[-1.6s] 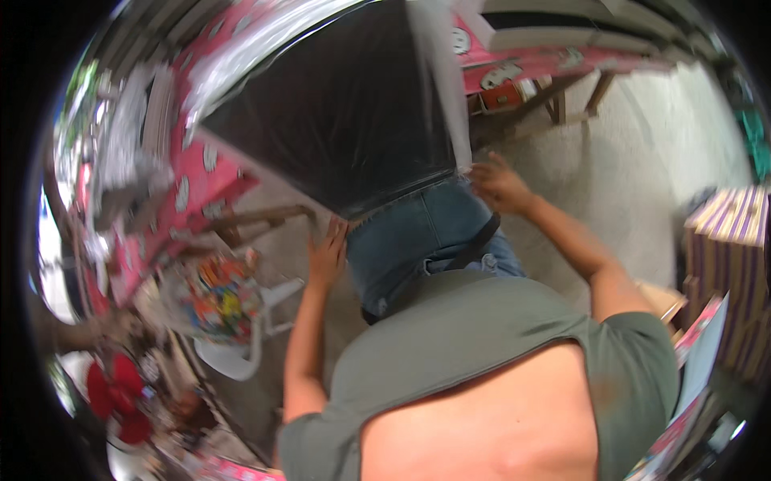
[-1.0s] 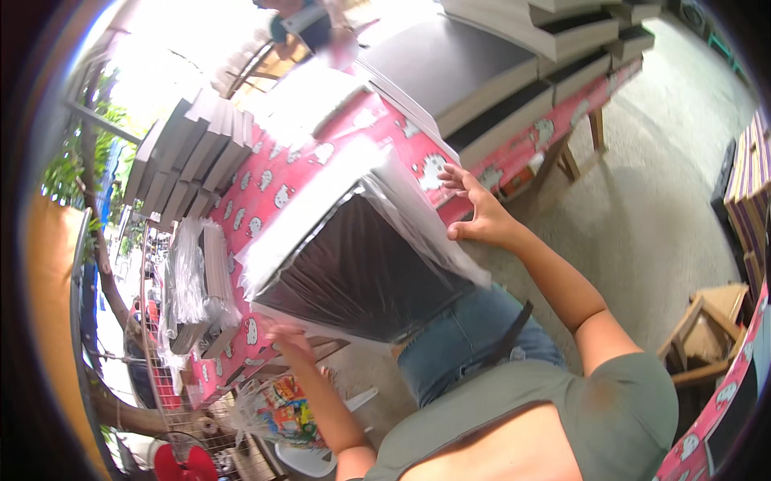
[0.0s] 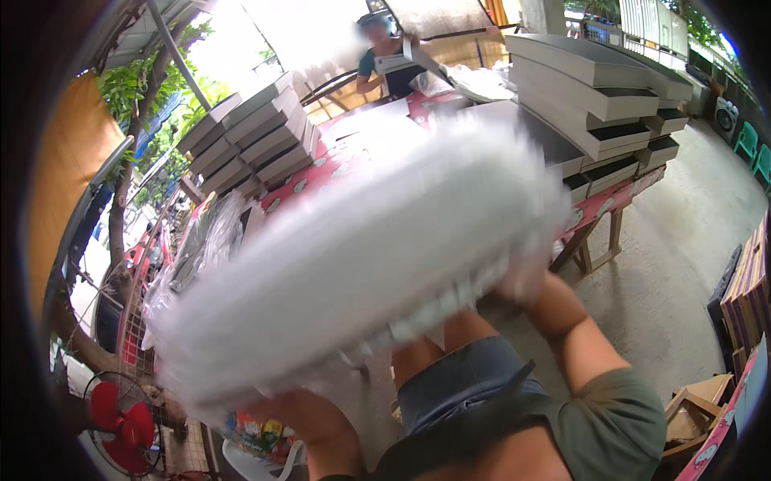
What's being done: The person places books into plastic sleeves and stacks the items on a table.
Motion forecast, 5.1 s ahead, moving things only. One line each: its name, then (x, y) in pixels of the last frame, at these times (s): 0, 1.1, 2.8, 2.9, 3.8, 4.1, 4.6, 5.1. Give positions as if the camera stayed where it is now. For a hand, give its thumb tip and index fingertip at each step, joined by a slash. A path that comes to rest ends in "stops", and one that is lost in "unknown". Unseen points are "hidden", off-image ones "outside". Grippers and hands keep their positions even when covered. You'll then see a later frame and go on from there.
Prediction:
stack of black books in clear plastic sleeves: (361, 265) (341, 224) (369, 188) (369, 188) (411, 173) (356, 167) (383, 164) (276, 191)
left hand: (227, 346)/(217, 306) (260, 190)/(258, 191) (320, 294)/(318, 278) (318, 279)/(315, 267) (287, 235)/(291, 221) (304, 232)/(285, 200) (313, 234)/(281, 205) (242, 226)/(240, 230)
right hand: (465, 267)/(456, 245) (353, 158)/(365, 149) (446, 125)/(436, 140) (442, 126)/(431, 142) (438, 149)/(436, 144) (408, 154)/(409, 142) (459, 179)/(440, 173) (309, 134)/(322, 131)

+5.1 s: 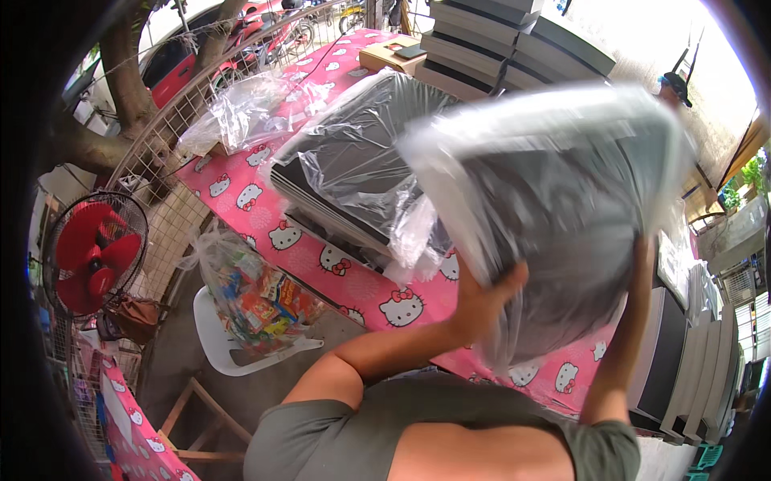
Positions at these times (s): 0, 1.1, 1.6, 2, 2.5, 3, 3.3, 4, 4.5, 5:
stack of black books in clear plastic sleeves: (552, 216) (403, 135) stops
white pack of plastic sleeves: (570, 254) (570, 254) (570, 254) (570, 254) (642, 279) (624, 341) (617, 361) (622, 345) (614, 363) (620, 355)
left hand: (522, 273)/(490, 235) (289, 148)/(293, 138) (534, 290)/(534, 271) (533, 317)/(537, 285) (527, 308)/(530, 276) (543, 307)/(541, 273) (547, 311)/(544, 276) (598, 272)/(611, 240) (588, 282)/(597, 267) (598, 274)/(613, 251)
right hand: (640, 234)/(635, 220) (453, 56)/(472, 64) (591, 277)/(608, 276) (615, 257)/(625, 260) (585, 261)/(596, 262) (590, 289)/(588, 286) (595, 291)/(594, 287) (599, 301)/(599, 296) stops

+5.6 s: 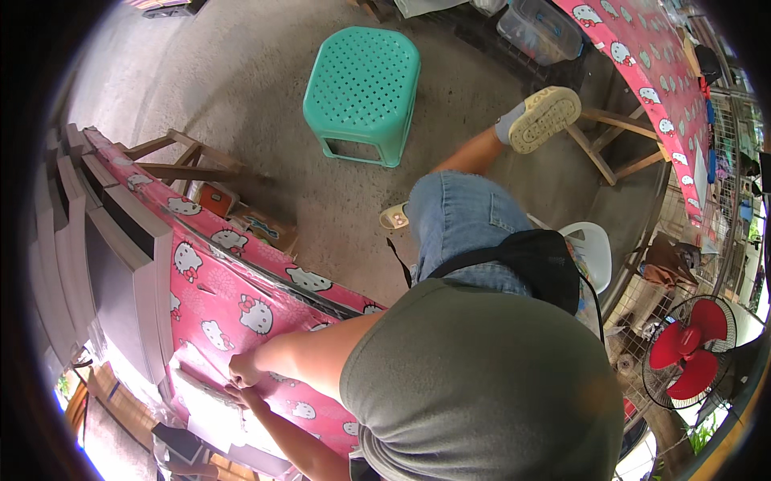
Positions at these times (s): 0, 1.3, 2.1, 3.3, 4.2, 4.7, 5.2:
white pack of plastic sleeves: (210, 402) (271, 372) (284, 291) (273, 341) (281, 343) (296, 320) (237, 394)
left hand: (237, 374)/(226, 391) (308, 359)/(303, 361) (254, 361)/(258, 368) (242, 350)/(216, 353) (283, 339)/(282, 343) (273, 361)/(264, 374) (280, 448)/(274, 454)
right hand: (240, 386)/(240, 386) (285, 350)/(270, 347) (257, 232)/(233, 185) (262, 268)/(235, 260) (250, 269)/(228, 263) (253, 236)/(256, 231) (220, 307)/(209, 306)

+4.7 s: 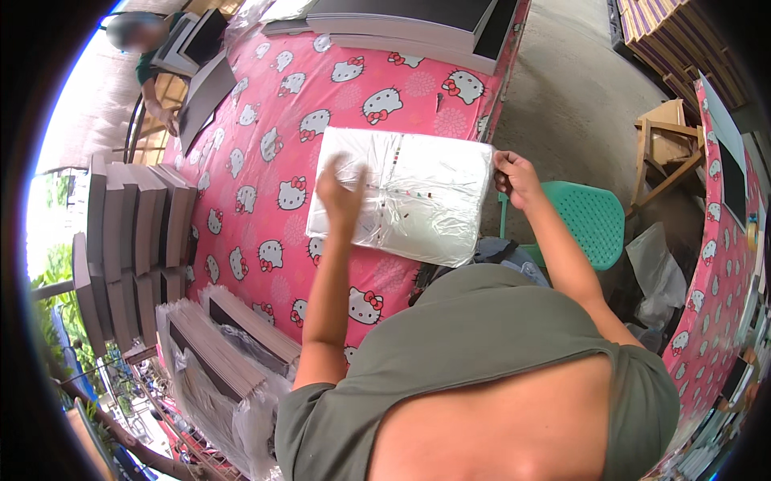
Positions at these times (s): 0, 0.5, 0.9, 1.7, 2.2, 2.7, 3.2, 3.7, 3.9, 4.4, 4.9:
white pack of plastic sleeves: (404, 195) (359, 140) (382, 196) (374, 204) (392, 187) (409, 185) (421, 195) (424, 215) (420, 220) (413, 214) (416, 220)
left hand: (361, 173)/(344, 162) (256, 181)/(240, 171) (281, 216)/(284, 202) (420, 132)/(419, 129) (433, 136)/(424, 137) (433, 137)/(428, 135) (441, 147)/(438, 143) (448, 175)/(444, 165) (453, 182)/(449, 176) (440, 182)/(431, 174) (432, 182)/(420, 174)
right hand: (490, 158)/(490, 159) (482, 146)/(490, 138) (488, 186)/(475, 182) (418, 151)/(415, 127) (432, 173)/(433, 156) (431, 162)/(439, 155) (435, 182)/(445, 174) (439, 203)/(451, 188) (437, 210)/(450, 200) (492, 229)/(507, 222) (432, 245)/(438, 224)

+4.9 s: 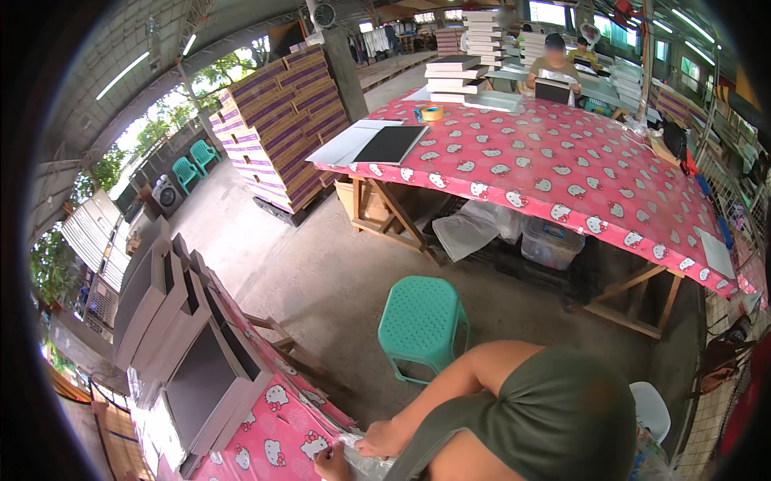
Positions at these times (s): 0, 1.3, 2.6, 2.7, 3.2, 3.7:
left hand: (338, 444)/(331, 449) (326, 448)/(315, 446) (364, 446)/(326, 439) (362, 449)/(326, 439) (364, 451)/(329, 440) (360, 444)/(323, 433)
right hand: (385, 459)/(369, 451) (368, 449)/(352, 444) (373, 447)/(358, 440) (372, 447)/(359, 439) (374, 448)/(378, 440) (387, 456)/(362, 448)

